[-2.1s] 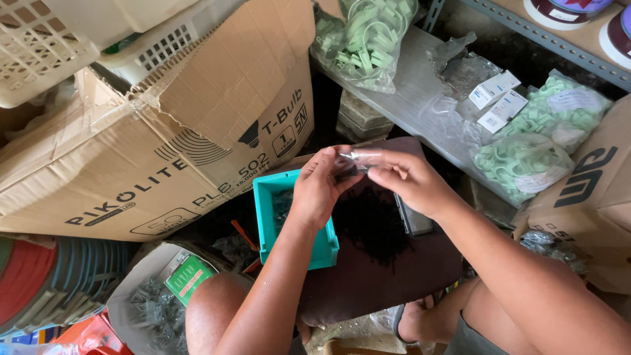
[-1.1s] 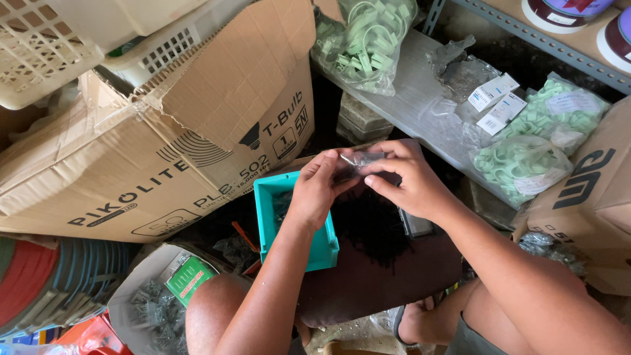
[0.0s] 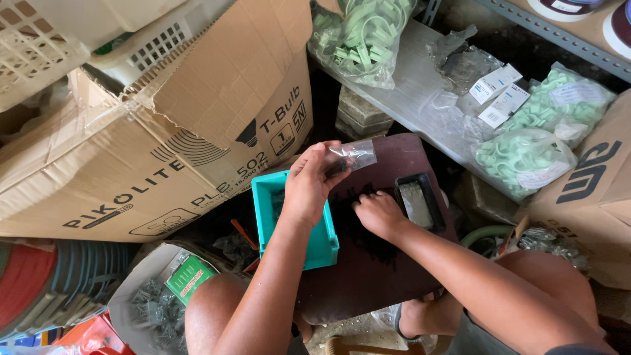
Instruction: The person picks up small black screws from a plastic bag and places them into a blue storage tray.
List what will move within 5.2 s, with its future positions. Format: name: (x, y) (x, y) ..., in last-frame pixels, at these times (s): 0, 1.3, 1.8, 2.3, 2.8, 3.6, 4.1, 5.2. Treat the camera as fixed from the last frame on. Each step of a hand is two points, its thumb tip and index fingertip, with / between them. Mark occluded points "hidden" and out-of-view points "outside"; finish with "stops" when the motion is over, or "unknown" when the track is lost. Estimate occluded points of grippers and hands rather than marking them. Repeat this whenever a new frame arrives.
left hand: (320, 147)/(336, 143) (321, 147)/(336, 142) (333, 150)/(350, 146) (337, 149)/(350, 145) (323, 144)/(337, 143) (320, 145)/(334, 140) (319, 145)/(333, 140) (333, 151)/(348, 147)
right hand: (360, 210)/(359, 208) (392, 153)/(383, 142) (355, 182)/(342, 158) (366, 181)/(363, 164) (378, 163)/(377, 157) (359, 221)/(358, 218) (354, 189)/(351, 185) (358, 173)/(351, 154)

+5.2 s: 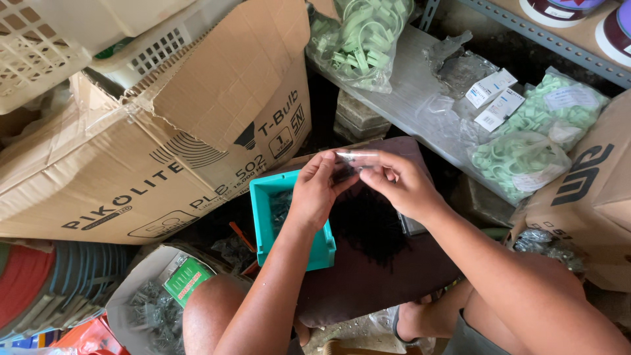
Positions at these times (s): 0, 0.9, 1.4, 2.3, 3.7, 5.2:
small clear plastic bag of black screws: (353, 163) (344, 155) (344, 157) (342, 156) (350, 158) (356, 156)
left hand: (330, 154)/(345, 149) (314, 148)/(327, 144) (316, 150)/(329, 144) (312, 148)/(326, 143) (324, 154)/(337, 148) (341, 156)/(346, 149)
right hand: (354, 174)/(347, 155) (352, 188)/(350, 185) (338, 228)/(339, 230) (356, 174)/(353, 171) (373, 159)/(371, 151) (365, 175)/(367, 157)

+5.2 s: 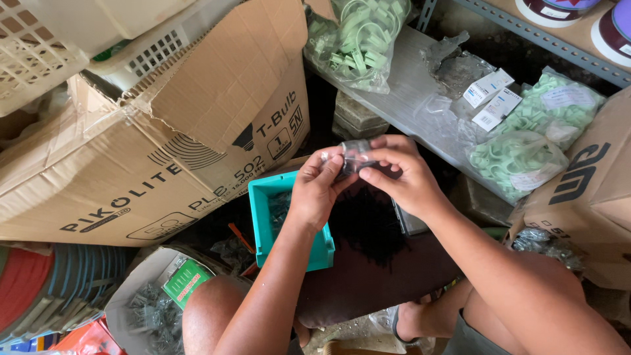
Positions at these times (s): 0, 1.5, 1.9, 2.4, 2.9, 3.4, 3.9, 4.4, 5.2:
small black screw: hidden hidden hidden hidden (343, 200) (387, 142) (375, 147) hidden hidden
left hand: (339, 156)/(343, 150) (312, 148)/(329, 143) (311, 146)/(328, 142) (309, 145)/(325, 142) (310, 146)/(326, 145) (316, 150)/(332, 148) (323, 153)/(339, 149) (327, 153)/(343, 150) (312, 151)/(326, 144)
right hand: (362, 175)/(364, 157) (358, 213)/(355, 212) (351, 209)/(356, 209) (349, 190)/(347, 187) (351, 196)/(346, 191) (391, 146)/(390, 132) (380, 153)/(381, 143) (358, 171)/(353, 155) (369, 176)/(365, 168)

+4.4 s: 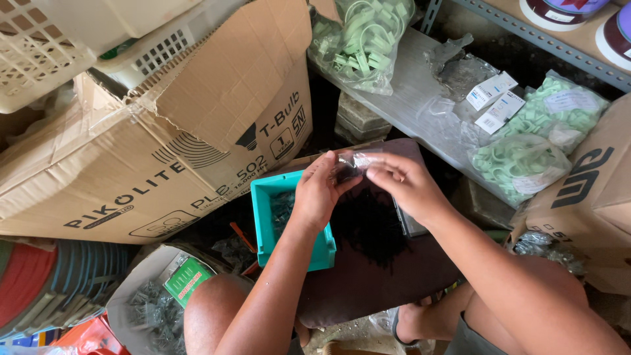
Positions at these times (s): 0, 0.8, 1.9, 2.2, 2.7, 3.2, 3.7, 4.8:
small clear plastic bag of black screws: (355, 165) (347, 158) (344, 154) (346, 156) (353, 192) (357, 198) (367, 154) (357, 153)
small black screw: hidden hidden hidden (358, 197) (364, 184) (367, 170) (403, 135) hidden
left hand: (331, 153)/(347, 150) (316, 151)/(330, 144) (315, 150)/(325, 149) (315, 149)/(326, 146) (341, 159)/(356, 165) (349, 163)/(361, 169) (337, 145)/(350, 142) (332, 147)/(348, 142)
right hand: (361, 171)/(357, 155) (372, 176)/(368, 168) (358, 217)/(359, 222) (361, 187)/(364, 190) (363, 176)/(356, 173) (371, 171)/(366, 170) (410, 140)/(412, 129) (354, 164)/(352, 151)

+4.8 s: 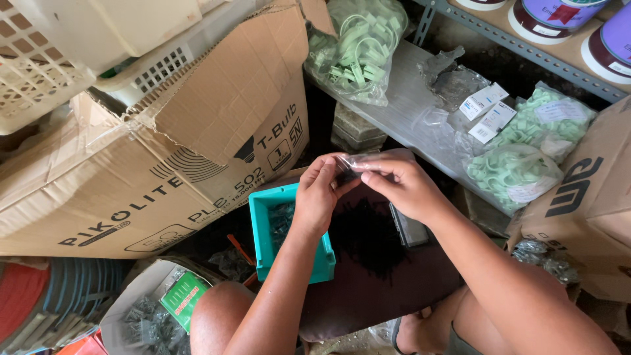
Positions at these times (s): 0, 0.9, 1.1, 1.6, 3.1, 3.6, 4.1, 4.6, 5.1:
small clear plastic bag of black screws: (355, 166) (345, 165) (347, 167) (341, 165) (345, 172) (346, 169) (344, 164) (340, 166) (337, 164)
left hand: (330, 160)/(346, 155) (316, 162)/(329, 156) (317, 163)/(330, 158) (311, 163)/(324, 157) (321, 166)/(335, 160) (320, 166)/(332, 159) (314, 164)/(326, 156) (309, 166)/(321, 160) (305, 163)/(317, 156)
right hand: (353, 177)/(350, 165) (350, 227)/(350, 225) (345, 230)/(345, 229) (338, 198)/(339, 197) (351, 184)/(340, 162) (369, 168)/(368, 161) (360, 189)/(358, 184) (342, 226)/(340, 225) (350, 219)/(340, 218)

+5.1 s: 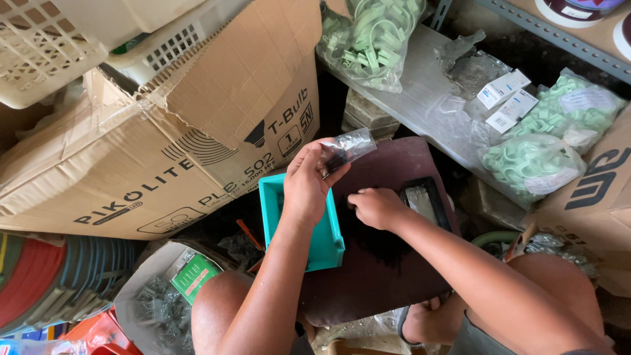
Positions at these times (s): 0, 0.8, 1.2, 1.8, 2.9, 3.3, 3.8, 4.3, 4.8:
small black screw: (350, 206) (375, 136) hidden hidden hidden hidden hidden hidden hidden
right hand: (360, 207)/(350, 206) (382, 135)/(385, 123) (361, 145)/(354, 133) (361, 162)/(358, 152) (350, 216)/(347, 213) (352, 211)/(349, 211) (360, 164)/(356, 161) (394, 133)/(392, 127) (388, 140)/(380, 137)

